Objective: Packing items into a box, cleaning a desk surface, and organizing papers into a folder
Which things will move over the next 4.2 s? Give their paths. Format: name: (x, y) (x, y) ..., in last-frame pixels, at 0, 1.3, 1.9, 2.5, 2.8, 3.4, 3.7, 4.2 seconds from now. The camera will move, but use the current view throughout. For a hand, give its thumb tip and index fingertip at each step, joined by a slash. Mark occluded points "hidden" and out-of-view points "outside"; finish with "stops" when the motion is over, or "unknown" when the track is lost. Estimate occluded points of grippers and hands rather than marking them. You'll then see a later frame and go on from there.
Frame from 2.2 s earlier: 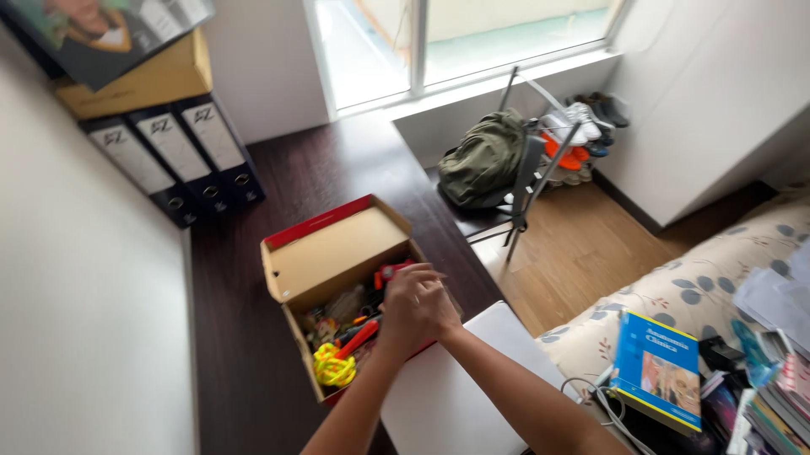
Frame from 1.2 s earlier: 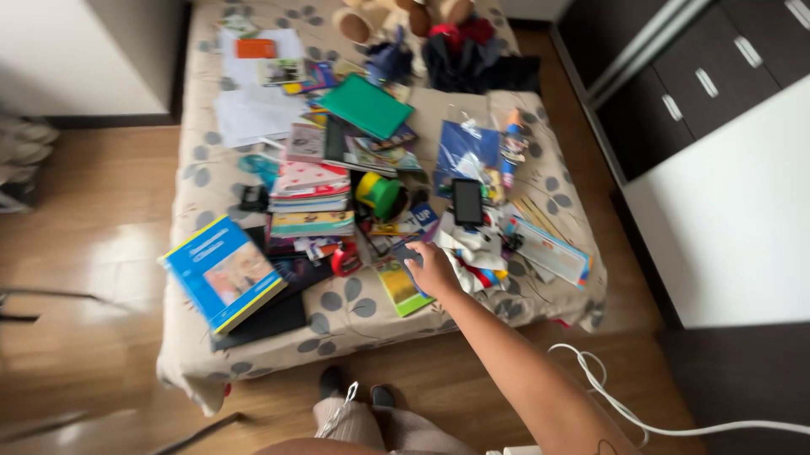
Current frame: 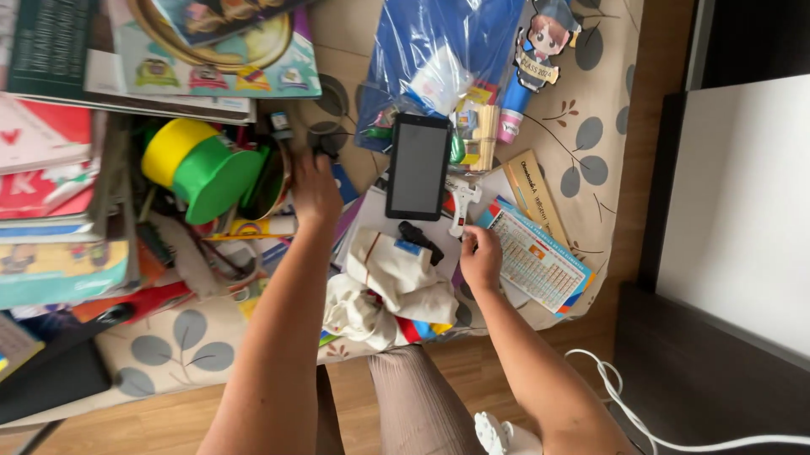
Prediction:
white hot glue gun: (463, 205) (541, 166) (537, 181) (527, 181) (570, 196) (616, 206) (599, 219) (602, 190)
black flashlight: (325, 147) (474, 193) (506, 187) (494, 194) (528, 199) (578, 205) (558, 227) (577, 207)
black ribbed handle mount: (419, 240) (453, 197) (467, 193) (464, 179) (495, 180) (533, 192) (519, 214) (510, 208)
black tablet: (418, 167) (418, 167) (418, 167) (418, 167) (418, 150) (427, 195) (482, 226) (478, 222)
white cloth with colorful patch: (386, 291) (386, 291) (386, 291) (386, 291) (386, 291) (386, 291) (386, 291) (372, 306)
left hand: (325, 175)/(323, 162) (483, 205)/(476, 210) (493, 216)/(481, 185) (483, 192)/(473, 149) (444, 182)/(424, 156) (430, 212)/(417, 207) (480, 246)/(474, 240) (371, 321)/(376, 295)
right hand: (465, 236)/(464, 228) (497, 204)/(500, 192) (471, 226)/(472, 187) (467, 223)/(466, 185) (487, 226)/(496, 206) (534, 233)/(540, 212) (526, 260)/(526, 235) (535, 253)/(526, 227)

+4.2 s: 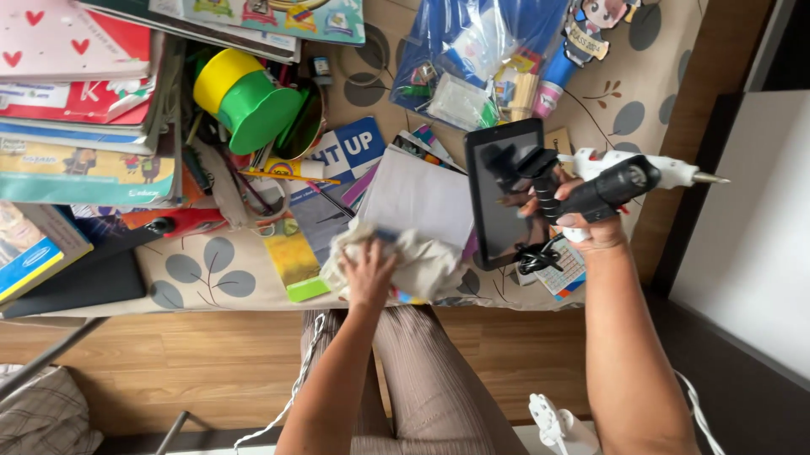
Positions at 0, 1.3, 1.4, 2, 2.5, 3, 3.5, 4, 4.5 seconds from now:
white hot glue gun: (639, 171) (9, 335) outside hidden outside outside outside outside outside
black flashlight: (610, 187) (93, 326) outside outside outside outside outside outside outside
black ribbed handle mount: (543, 181) (137, 279) (25, 327) outside hidden hidden hidden outside outside
black tablet: (508, 193) (118, 337) (30, 384) outside outside outside stops
white cloth with colorful patch: (392, 263) (374, 331) (374, 331) hidden hidden hidden hidden hidden hidden
left hand: (389, 278)/(397, 254) (122, 394)/(92, 357) (69, 454)/(45, 420) outside outside outside outside outside outside
right hand: (560, 228)/(556, 201) (140, 379)/(105, 346) (30, 439)/outside outside outside outside outside outside outside

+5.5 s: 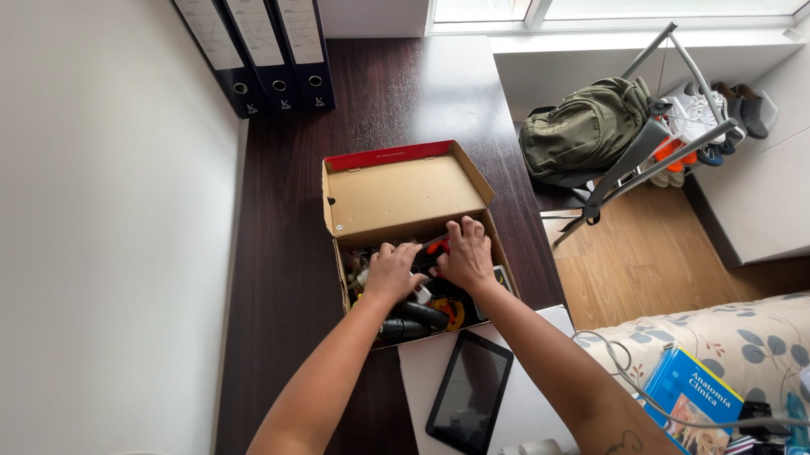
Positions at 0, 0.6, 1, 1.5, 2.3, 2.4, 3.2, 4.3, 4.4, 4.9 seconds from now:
white hot glue gun: (415, 288) (377, 275) (403, 286) (394, 277) (414, 286) (416, 287) (398, 275) (398, 275) (405, 275) (420, 285)
black flashlight: (402, 330) (402, 330) (402, 330) (402, 330) hidden hidden (430, 300) (424, 313) stops
black ribbed handle mount: (424, 315) (424, 315) (424, 315) (433, 290) (430, 277) (433, 276) (444, 286) hidden hidden hidden
left hand: (421, 277)/(418, 247) (447, 302)/(439, 248) (434, 302)/(427, 269) (384, 341)/(419, 293) (408, 274)/(426, 258) (402, 277)/(425, 267) (427, 311)/(430, 283) (427, 316)/(421, 311) (423, 302)/(417, 288) (442, 293)/(426, 256)
right hand: (443, 261)/(448, 230) (444, 286)/(451, 245) (457, 311)/(449, 258) (442, 291)/(438, 275) (442, 303)/(435, 271) (445, 290)/(445, 267) (449, 306)/(450, 280) (441, 305)/(444, 295) (438, 301)/(443, 292) (460, 296)/(463, 244)

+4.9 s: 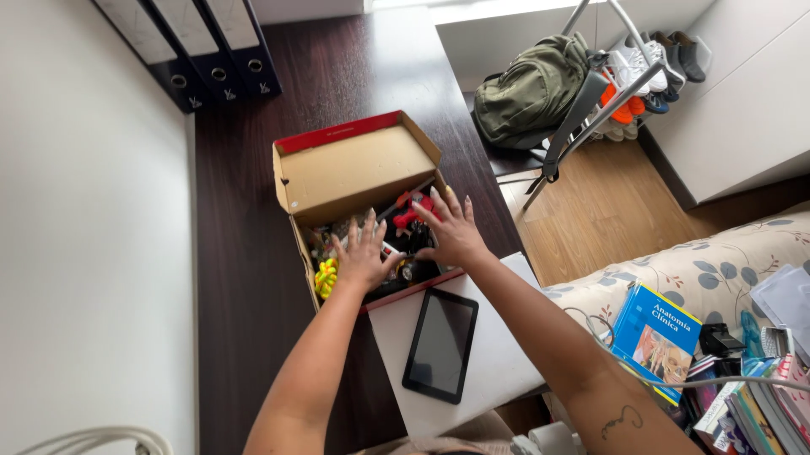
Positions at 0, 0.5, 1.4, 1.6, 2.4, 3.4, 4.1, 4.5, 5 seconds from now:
stack of notebooks with heart cover: (766, 417) (766, 417) (766, 417) (766, 417) (766, 417) (766, 417) (803, 408) outside outside
left hand: (400, 256)/(382, 224) (419, 237)/(412, 202) outside outside outside outside (793, 454)/outside outside/(799, 449) outside
right hand: (417, 256)/(414, 206) (432, 242)/(452, 193) outside outside outside outside outside outside outside

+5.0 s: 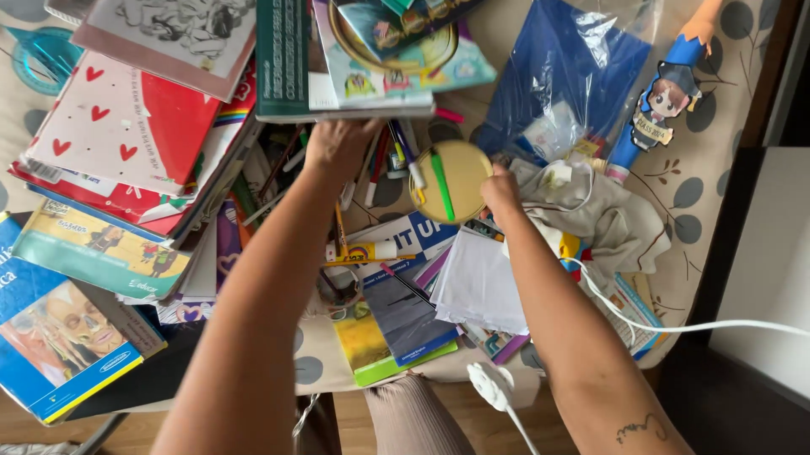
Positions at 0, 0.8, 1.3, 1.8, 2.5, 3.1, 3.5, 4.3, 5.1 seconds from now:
round gold tin: (452, 181) (435, 205) stops
stack of books with dark green cover: (367, 57) (446, 58) (445, 63) (444, 68) (441, 83) stops
pink highlighter: (349, 116) (349, 116) (349, 116) (354, 106) (352, 100) (376, 196) (371, 252) stops
small yellow sharpener: hidden (415, 226) (415, 226) (415, 226) (410, 225) (409, 212) (417, 203) (433, 186) hidden
green highlighter: (442, 185) (442, 185) (442, 185) (442, 185) (418, 197) (436, 197) stops
green-handled scissors: hidden hidden (330, 87) (330, 87) (327, 75) (337, 112) stops
purple marker: (402, 142) (395, 125) (457, 19) hidden hidden hidden hidden hidden hidden
left hand: (356, 143)/(389, 111) (357, 49)/(408, 42) (387, 101)/(390, 96) (381, 140)/(383, 134) (339, 120)/(333, 93) (370, 226)/(371, 211) (410, 218)/(416, 210) (399, 156)/(401, 143) (361, 140)/(371, 113)
right hand: (484, 184)/(481, 173) (398, 140)/(401, 137) (451, 31)/(458, 14) (430, 152)/(409, 93) (414, 236)/(420, 217) (410, 218)/(420, 204) (418, 213)/(429, 216) (456, 157)/(439, 167) (399, 110)/(398, 112)

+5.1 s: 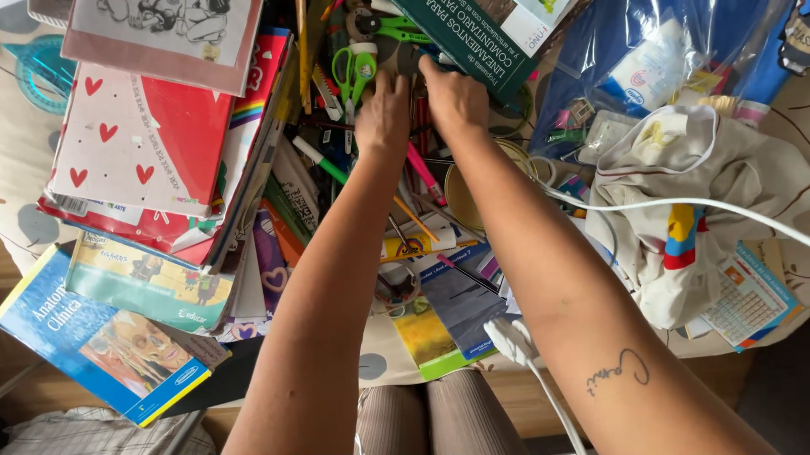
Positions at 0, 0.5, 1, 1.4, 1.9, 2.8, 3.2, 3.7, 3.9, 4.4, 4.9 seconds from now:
stack of books with dark green cover: (494, 38) (494, 38) (494, 38) (494, 38) (494, 38) (494, 38) outside (509, 10) stops
stack of notebooks with heart cover: (158, 152) (158, 152) (158, 152) (158, 152) (158, 152) (88, 153) (105, 147) stops
small yellow sharpener: hidden hidden hidden hidden hidden (481, 116) outside (453, 99) (454, 128) hidden hidden
green-handled scissors: (352, 76) (349, 82) (357, 100) (357, 100) (357, 100) (357, 100) (373, 104) (390, 109) (396, 110) (431, 222) (431, 222)
left hand: (391, 115)/(399, 80) (383, 142)/(382, 128) (379, 204)/(345, 199) (357, 147)/(356, 138) (444, 163)/(435, 145) (281, 93)/(270, 17) (357, 58)/(354, 49) (375, 72)/(371, 54) (372, 76)/(370, 70) (486, 155)/(473, 141) (535, 225)/(528, 197)
right hand: (434, 73)/(433, 75) (462, 117)/(460, 153) (415, 221)/(405, 217) (418, 175)/(417, 158) (463, 119)/(418, 118) (475, 74)/(461, 73) outside (435, 69)/(426, 56) (455, 80)/(440, 91) (484, 128)/(463, 131) (518, 179)/(506, 184)

